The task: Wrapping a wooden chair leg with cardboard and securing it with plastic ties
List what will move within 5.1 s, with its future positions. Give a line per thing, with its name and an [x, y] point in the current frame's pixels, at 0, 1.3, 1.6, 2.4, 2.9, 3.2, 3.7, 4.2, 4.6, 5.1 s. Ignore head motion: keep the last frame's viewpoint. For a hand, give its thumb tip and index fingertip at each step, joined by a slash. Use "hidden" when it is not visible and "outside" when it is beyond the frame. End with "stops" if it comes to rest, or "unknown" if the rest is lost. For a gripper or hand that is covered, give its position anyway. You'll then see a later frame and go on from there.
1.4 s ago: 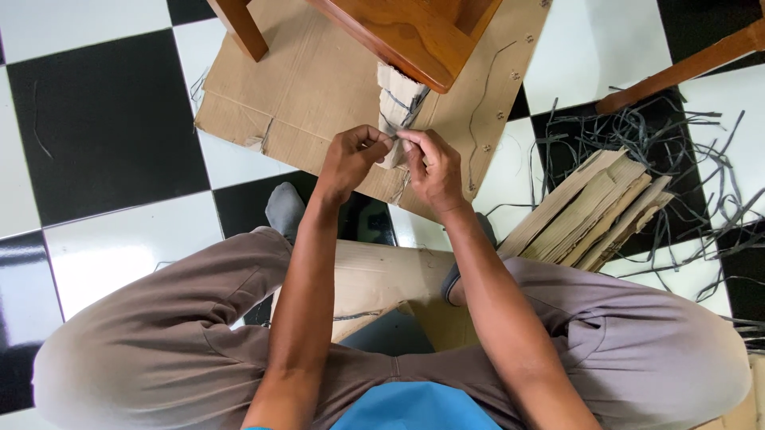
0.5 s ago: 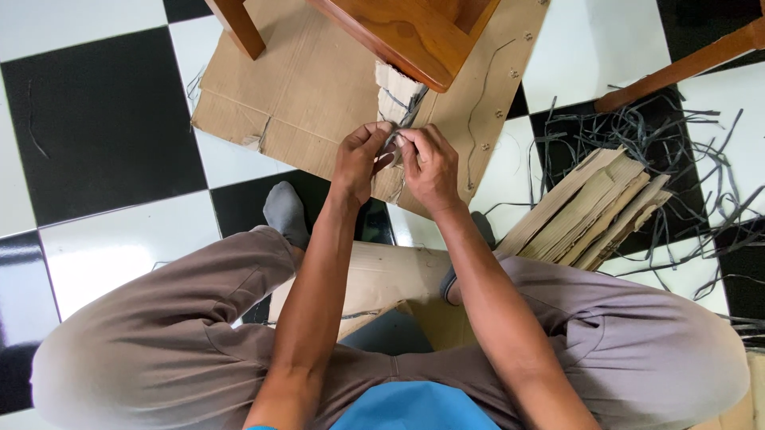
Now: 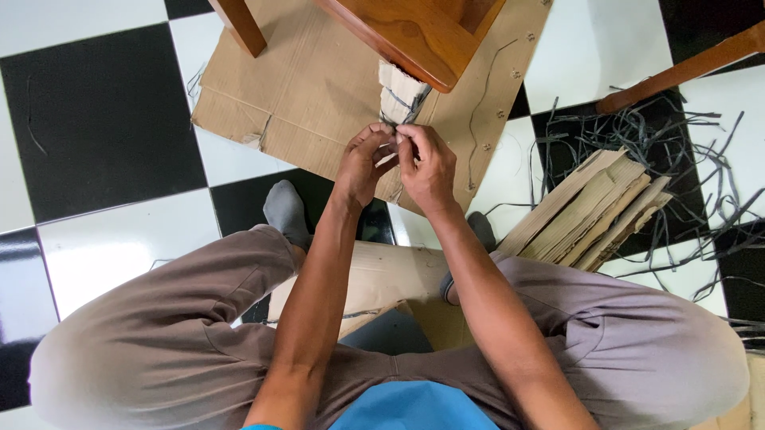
left hand: [387, 133]/[392, 132] [401, 146]/[383, 169] [391, 138]/[379, 162] [379, 121]/[377, 143] [379, 117]/[376, 137] [388, 138]/[375, 156] [398, 149]/[379, 169] [405, 137]/[389, 160] [367, 113]/[390, 126] [395, 130]/[397, 133]
right hand: [402, 134]/[398, 131] [412, 132]/[403, 131] [416, 132]/[410, 128] [420, 132]/[415, 132] [425, 130]/[417, 130] [428, 128]/[421, 128] [417, 134]/[409, 124] [399, 139]/[396, 131] [400, 136]/[400, 133] [404, 137]/[400, 138]

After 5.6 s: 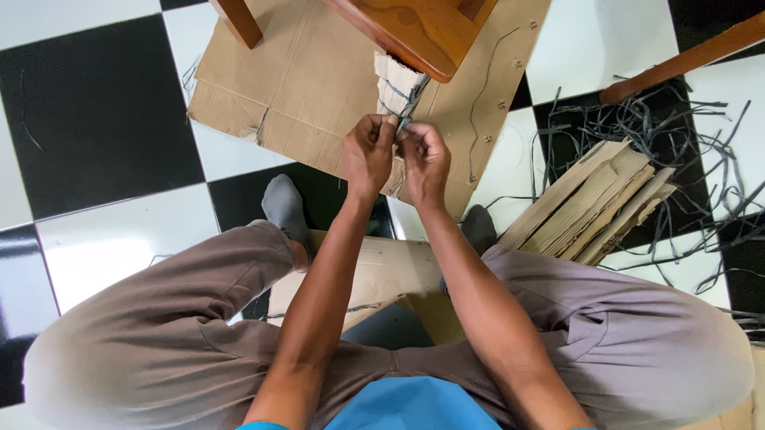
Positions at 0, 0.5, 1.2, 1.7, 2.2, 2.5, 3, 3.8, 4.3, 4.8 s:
left hand: [391, 122]/[397, 127] [399, 127]/[400, 132] [394, 132]/[393, 125] [392, 121]/[392, 121] [394, 112]/[395, 113] [399, 111]/[398, 112] [399, 119]/[398, 112] [405, 129]/[397, 130] [408, 162]/[400, 160] [422, 190]/[415, 188]
right hand: [402, 134]/[400, 130] [404, 134]/[401, 126] [401, 137]/[395, 130] [401, 135]/[400, 129] [402, 138]/[399, 136] [396, 139]/[396, 139] [397, 149]/[394, 147] [402, 165]/[398, 162] [459, 170]/[465, 167] [478, 196]/[486, 192]

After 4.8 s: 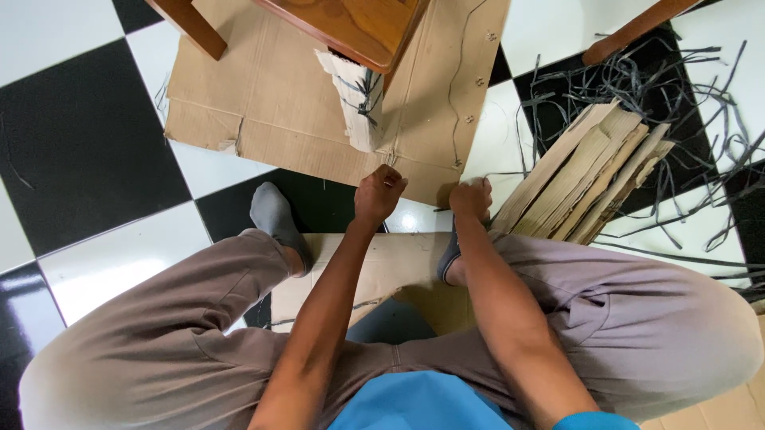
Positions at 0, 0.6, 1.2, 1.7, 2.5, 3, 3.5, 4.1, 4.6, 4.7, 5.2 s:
dark grey plastic tie: [447, 209] [378, 200] [397, 152] [410, 106] [373, 103] [366, 148] [359, 143] [368, 144] [366, 143] [366, 143] [362, 136]
left hand: [405, 183]/[398, 182] [375, 165]/[375, 165] [391, 177]/[391, 174] [339, 132]/[342, 138] [334, 115]/[334, 115] [343, 131]/[348, 134] [362, 143]/[357, 145] [378, 153]/[374, 156] [375, 157]/[374, 159] [375, 159]/[374, 157] [363, 151]/[362, 147]
right hand: [467, 183]/[476, 177] [375, 193]/[373, 192] [395, 150]/[394, 145] [413, 110]/[409, 105] [395, 103]/[387, 101] [390, 126]/[389, 127] [373, 142]/[375, 140] [371, 135]/[372, 135] [363, 146]/[369, 142] [367, 144]/[370, 142] [367, 143]/[360, 135]

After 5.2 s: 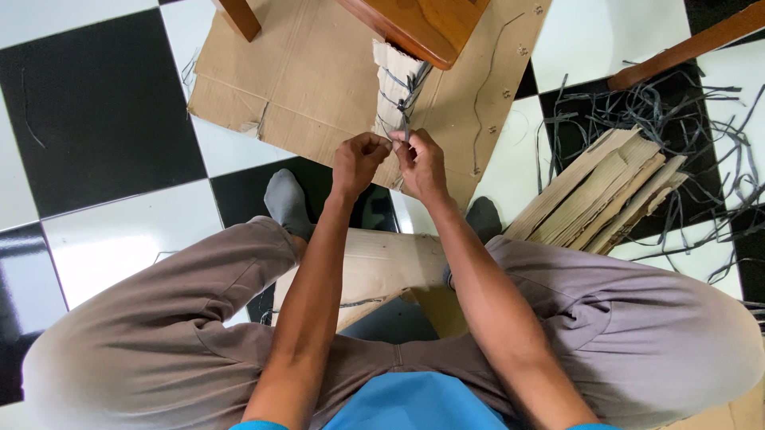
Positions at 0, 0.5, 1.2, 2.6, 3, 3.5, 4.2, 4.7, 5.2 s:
left hand: [387, 150]/[387, 146] [382, 132]/[382, 145] [383, 132]/[390, 134] [379, 136]/[376, 141] [372, 134]/[369, 138] [385, 147]/[387, 145] [398, 149]/[400, 144] [395, 150]/[398, 145] [389, 145]/[388, 148]
right hand: [396, 143]/[390, 134] [391, 142]/[394, 137] [399, 140]/[400, 147] [413, 130]/[418, 132] [420, 123]/[426, 130] [417, 137]/[418, 144] [403, 157]/[401, 154] [401, 137]/[404, 137] [402, 141]/[395, 133]

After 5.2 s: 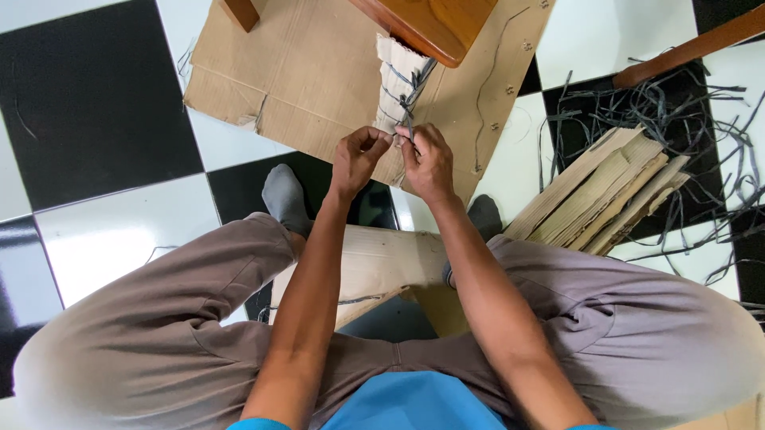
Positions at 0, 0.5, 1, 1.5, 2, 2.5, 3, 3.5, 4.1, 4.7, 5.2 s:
left hand: [388, 140]/[387, 144] [391, 130]/[395, 138] [394, 125]/[398, 129] [391, 124]/[394, 128] [392, 124]/[397, 129] [392, 123]/[397, 130] [391, 124]/[397, 132] [394, 134]/[393, 127] [394, 136]/[394, 135] [387, 135]/[385, 139] [394, 137]/[394, 137]
right hand: [402, 137]/[395, 129] [399, 133]/[401, 131] [397, 134]/[399, 133] [397, 134]/[398, 132] [403, 133]/[403, 129] [399, 130]/[396, 126] [398, 135]/[394, 123] [399, 138]/[395, 131] [404, 138]/[399, 131] [407, 125]/[411, 119] [410, 116]/[425, 116]

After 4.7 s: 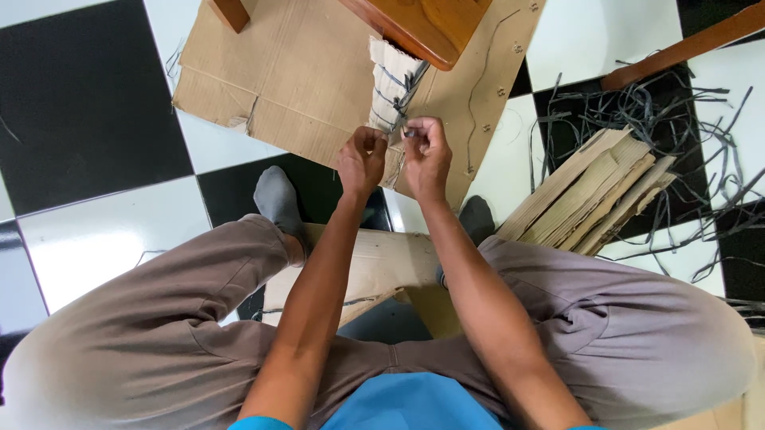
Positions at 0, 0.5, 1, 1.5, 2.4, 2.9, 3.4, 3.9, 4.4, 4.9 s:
dark grey plastic tie: [531, 143] [531, 143] [531, 143] [531, 143] [532, 147] [494, 144] [477, 157] [461, 147] [386, 180] [384, 171]
left hand: [384, 138]/[381, 142] [390, 141]/[391, 141] [388, 139]/[390, 140] [393, 155]/[392, 158] [414, 194]/[412, 190] [417, 196]/[417, 191] [414, 197]/[413, 193] [414, 193]/[413, 186] [379, 168]/[380, 173] [379, 162]/[379, 170]
right hand: [403, 129]/[407, 123] [407, 120]/[422, 120] [415, 119]/[421, 115] [446, 113]/[443, 115] [507, 179]/[519, 175] [495, 184]/[503, 175] [489, 190]/[496, 185] [449, 173]/[452, 173] [404, 195]/[402, 196] [395, 178]/[396, 177]

